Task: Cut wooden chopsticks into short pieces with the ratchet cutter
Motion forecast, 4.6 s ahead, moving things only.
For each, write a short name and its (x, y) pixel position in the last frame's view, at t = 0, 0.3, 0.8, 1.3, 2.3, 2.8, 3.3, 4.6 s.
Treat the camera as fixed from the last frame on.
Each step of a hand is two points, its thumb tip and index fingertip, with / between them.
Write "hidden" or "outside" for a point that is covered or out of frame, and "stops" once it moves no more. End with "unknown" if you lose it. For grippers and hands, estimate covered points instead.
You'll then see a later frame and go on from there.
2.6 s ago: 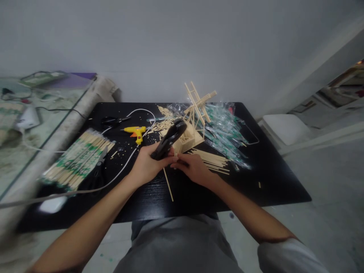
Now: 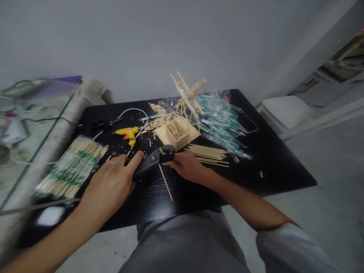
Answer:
black ratchet cutter: (149, 161) (149, 161) (144, 151) (141, 145) (158, 154) (158, 155) (157, 161) (163, 162)
wooden chopstick: (162, 152) (162, 152) (171, 156) (182, 157) (169, 151) (169, 154) (172, 170) (179, 184)
left hand: (126, 173)/(139, 153) (127, 172)/(139, 154) (131, 162)/(134, 146) (148, 146)/(144, 151) (156, 158)/(152, 162) (156, 159)/(152, 164) (154, 165)/(156, 163) (159, 162)/(153, 174)
right hand: (163, 162)/(167, 167) (163, 162)/(169, 168) (167, 159)/(167, 160) (179, 169)/(181, 167) (167, 153)/(169, 160) (166, 152)/(167, 158) (165, 162)/(167, 170) (169, 170)/(166, 154)

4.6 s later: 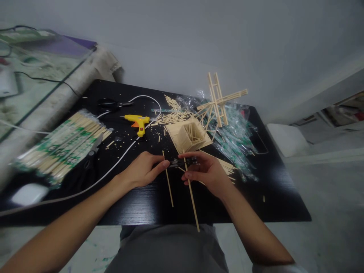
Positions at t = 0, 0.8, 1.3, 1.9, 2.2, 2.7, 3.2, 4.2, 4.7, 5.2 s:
black ratchet cutter: (172, 163) (162, 141) (162, 143) (154, 132) (167, 147) (172, 156) (172, 153) (166, 146) (170, 149) (167, 146)
wooden chopstick: (192, 194) (195, 199) (194, 197) (184, 192) (190, 186) (192, 183) (210, 160) (212, 161) hidden hidden
left hand: (169, 162)/(158, 173) (170, 154)/(166, 157) (173, 162)/(171, 161) (161, 147)/(160, 147) (164, 154)/(161, 158) (166, 161)/(167, 161) (165, 160)/(164, 161) (161, 153)/(160, 150) (165, 159)/(161, 150) (162, 156)/(159, 149)
right hand: (183, 176)/(181, 157) (184, 178)/(181, 159) (179, 181)/(174, 166) (179, 175)/(177, 169) (185, 168)/(180, 161) (185, 167)/(183, 162) (206, 159)/(204, 157) (201, 163)/(196, 162) (191, 173)/(186, 171) (163, 192)/(164, 188)

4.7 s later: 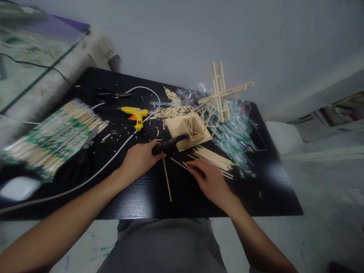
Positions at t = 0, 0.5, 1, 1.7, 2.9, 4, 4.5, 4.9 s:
black ratchet cutter: (168, 144) (165, 141) (162, 140) (149, 124) (180, 151) (166, 148) (165, 149) (167, 152)
wooden chopstick: (167, 177) (163, 178) (166, 172) (175, 164) (193, 186) (180, 171) (179, 173) (179, 176)
shortened wooden chopstick: (186, 168) (186, 168) (186, 168) (186, 168) (175, 171) (171, 163) stops
left hand: (163, 153)/(159, 145) (160, 151)/(157, 144) (158, 149)/(155, 145) (161, 138)/(153, 147) (178, 158)/(177, 157) (172, 160)/(171, 157) (172, 162)/(170, 156) (173, 163)/(172, 158)
right hand: (190, 169)/(184, 166) (161, 187)/(162, 183) (169, 182)/(167, 184) (182, 174)/(181, 178) (174, 164)/(169, 163) (167, 167)/(163, 169) (165, 167)/(165, 170) (166, 168)/(167, 171)

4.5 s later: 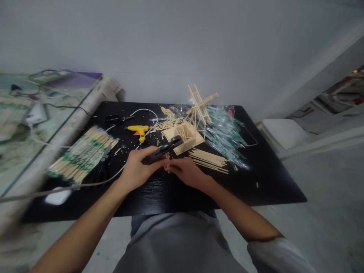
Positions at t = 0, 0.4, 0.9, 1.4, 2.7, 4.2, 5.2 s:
black ratchet cutter: (162, 151) (163, 153) (163, 153) (142, 158) (151, 162) (167, 154) (166, 156)
wooden chopstick: (168, 162) (168, 163) (169, 163) (167, 160) (166, 161) (180, 157) (183, 173)
shortened wooden chopstick: (169, 165) (169, 166) (169, 168) (169, 167) (169, 169) (174, 159) (174, 159)
left hand: (167, 160)/(167, 156) (169, 161)/(168, 158) (167, 161)/(166, 157) (136, 167)/(134, 153) (129, 170)/(136, 165) (167, 154)/(162, 161) (166, 159)/(162, 163)
right hand: (166, 169)/(166, 171) (166, 169)/(168, 172) (165, 164)/(165, 169) (164, 164)/(163, 167) (165, 165)/(165, 169) (176, 156)/(176, 159) (176, 159)/(175, 165)

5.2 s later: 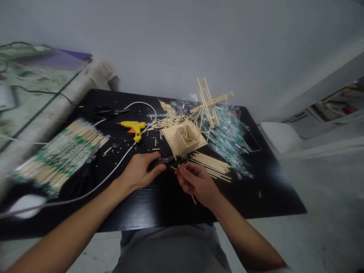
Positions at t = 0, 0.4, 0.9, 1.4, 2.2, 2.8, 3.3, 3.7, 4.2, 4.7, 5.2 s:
black ratchet cutter: (165, 161) (169, 167) (168, 161) (160, 144) (165, 150) (166, 154) (168, 155) stops
wooden chopstick: (187, 184) (186, 196) (193, 198) (191, 183) hidden hidden hidden hidden hidden hidden hidden
shortened wooden chopstick: (176, 169) (176, 169) (176, 169) (176, 169) (182, 173) (196, 170) (199, 172) (199, 172) hidden hidden hidden
left hand: (165, 164)/(160, 168) (169, 168)/(162, 175) (167, 160)/(155, 170) (156, 145)/(149, 162) (163, 150)/(155, 163) (166, 154)/(158, 162) (167, 156)/(158, 164) stops
right hand: (179, 168)/(177, 173) (179, 178)/(177, 162) (184, 172)/(182, 153) (181, 167)/(175, 154) (184, 173)/(182, 174) (198, 171)/(191, 170) (183, 182)/(183, 191) (180, 182)/(183, 192) (196, 159)/(194, 160) (193, 159)/(192, 159) (192, 158)/(189, 156)

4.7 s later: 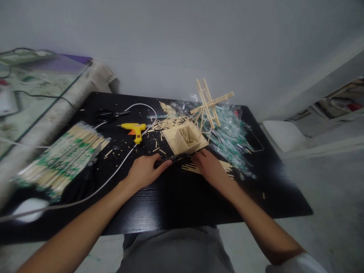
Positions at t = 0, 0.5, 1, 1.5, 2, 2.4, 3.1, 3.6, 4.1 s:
black ratchet cutter: (169, 159) (169, 158) (169, 158) (163, 151) (167, 155) stops
wooden chopstick: hidden hidden (198, 158) (188, 173) (191, 176) stops
left hand: (170, 161)/(160, 166) (168, 160)/(160, 164) (167, 159)/(160, 162) (161, 155)/(155, 152) (165, 160)/(156, 150) (165, 161)/(157, 154) stops
right hand: (194, 160)/(193, 160) (193, 159)/(190, 157) (197, 158)/(196, 161) (177, 155)/(176, 157) (180, 156)/(180, 159) (180, 157)/(181, 161) stops

